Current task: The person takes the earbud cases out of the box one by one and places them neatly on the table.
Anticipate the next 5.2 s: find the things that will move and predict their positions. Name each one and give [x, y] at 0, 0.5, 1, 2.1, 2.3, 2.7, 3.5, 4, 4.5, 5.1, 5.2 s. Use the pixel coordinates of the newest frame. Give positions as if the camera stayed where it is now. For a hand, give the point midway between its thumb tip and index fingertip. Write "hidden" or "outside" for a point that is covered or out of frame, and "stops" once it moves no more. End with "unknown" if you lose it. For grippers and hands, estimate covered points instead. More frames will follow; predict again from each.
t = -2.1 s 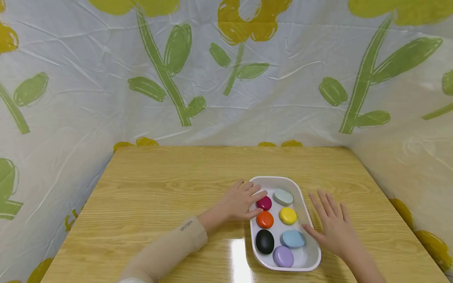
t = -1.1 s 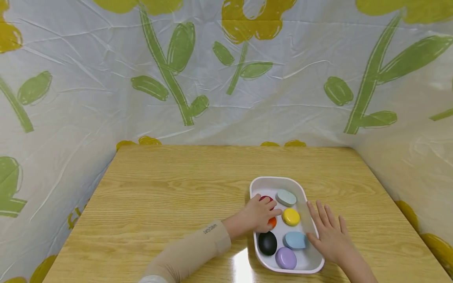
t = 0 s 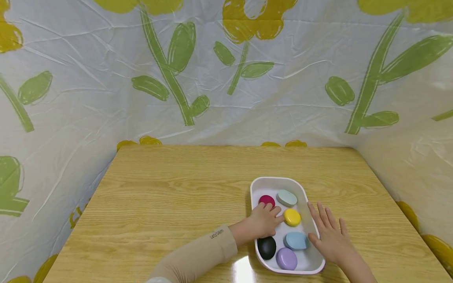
orange round earbud case: hidden [267, 188] [241, 179] [238, 193] [237, 196] [236, 195] stops
magenta round earbud case: [267, 201] [267, 201] [267, 201] [267, 201] [267, 201] [267, 201] [267, 201] hidden hidden hidden [275, 187]
left hand: [286, 224] [280, 196] [254, 181] [248, 195] [249, 195] [258, 183] [284, 199] [287, 205] [285, 208] [288, 200] [288, 195]

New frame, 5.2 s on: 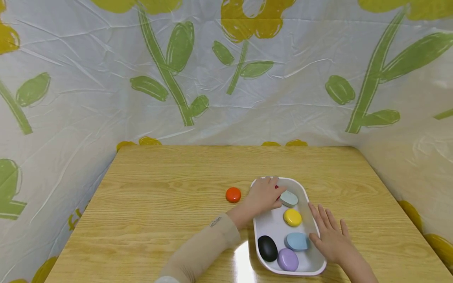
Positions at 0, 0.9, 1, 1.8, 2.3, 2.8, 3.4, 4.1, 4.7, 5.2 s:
magenta round earbud case: [275, 187] [223, 181] [221, 183] [217, 190] [215, 192] stops
black oval earbud case: [267, 248] [267, 248] [267, 248] [267, 248] [267, 248] [267, 248] [267, 248] [274, 253] [275, 254] [266, 210]
left hand: [289, 195] [237, 186] [234, 187] [230, 193] [242, 186] [278, 215] [288, 249] [287, 254] [288, 255] [279, 208]

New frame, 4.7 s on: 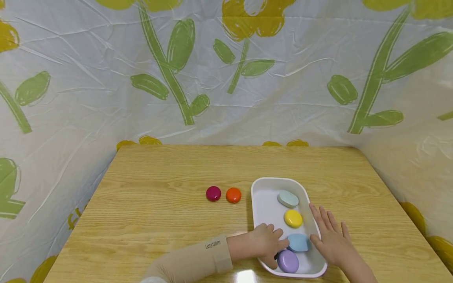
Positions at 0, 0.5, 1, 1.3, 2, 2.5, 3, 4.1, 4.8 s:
black oval earbud case: [275, 255] [266, 210] [216, 189] [202, 190] [198, 190] [195, 190] stops
left hand: [288, 256] [280, 209] [228, 184] [213, 187] [209, 187] [216, 178] [277, 212] [305, 272] [300, 270]

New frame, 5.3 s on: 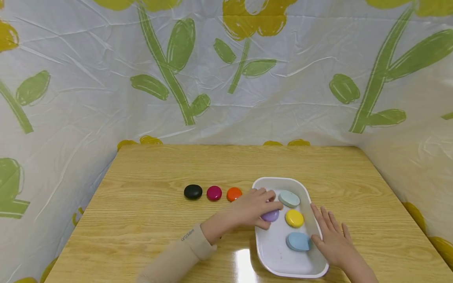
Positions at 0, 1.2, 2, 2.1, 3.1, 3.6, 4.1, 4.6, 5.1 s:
lavender round earbud case: [270, 213] [176, 184] [176, 191] [176, 191] stops
left hand: [283, 218] [189, 183] [187, 190] [186, 189] [266, 203] [299, 236] [308, 245] [305, 245] [304, 254]

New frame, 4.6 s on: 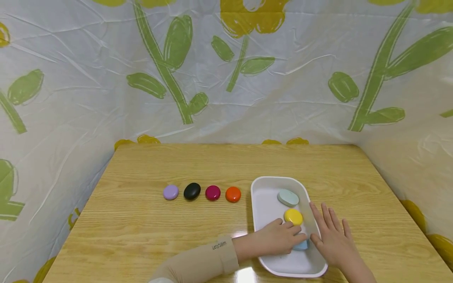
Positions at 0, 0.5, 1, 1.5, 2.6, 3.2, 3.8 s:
light blue oval earbud case: [300, 244] [296, 248] [290, 238] [244, 201] [236, 213] stops
left hand: [304, 244] [303, 253] [298, 242] [256, 206] [247, 215] [278, 207] [301, 221]

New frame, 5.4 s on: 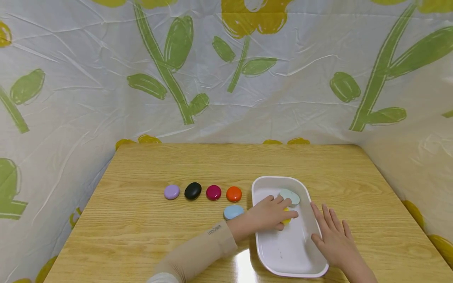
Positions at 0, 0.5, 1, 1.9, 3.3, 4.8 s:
yellow round earbud case: [286, 217] [253, 198] [223, 206] [215, 214] stops
left hand: [297, 221] [265, 201] [234, 208] [226, 216] [294, 200] [301, 209]

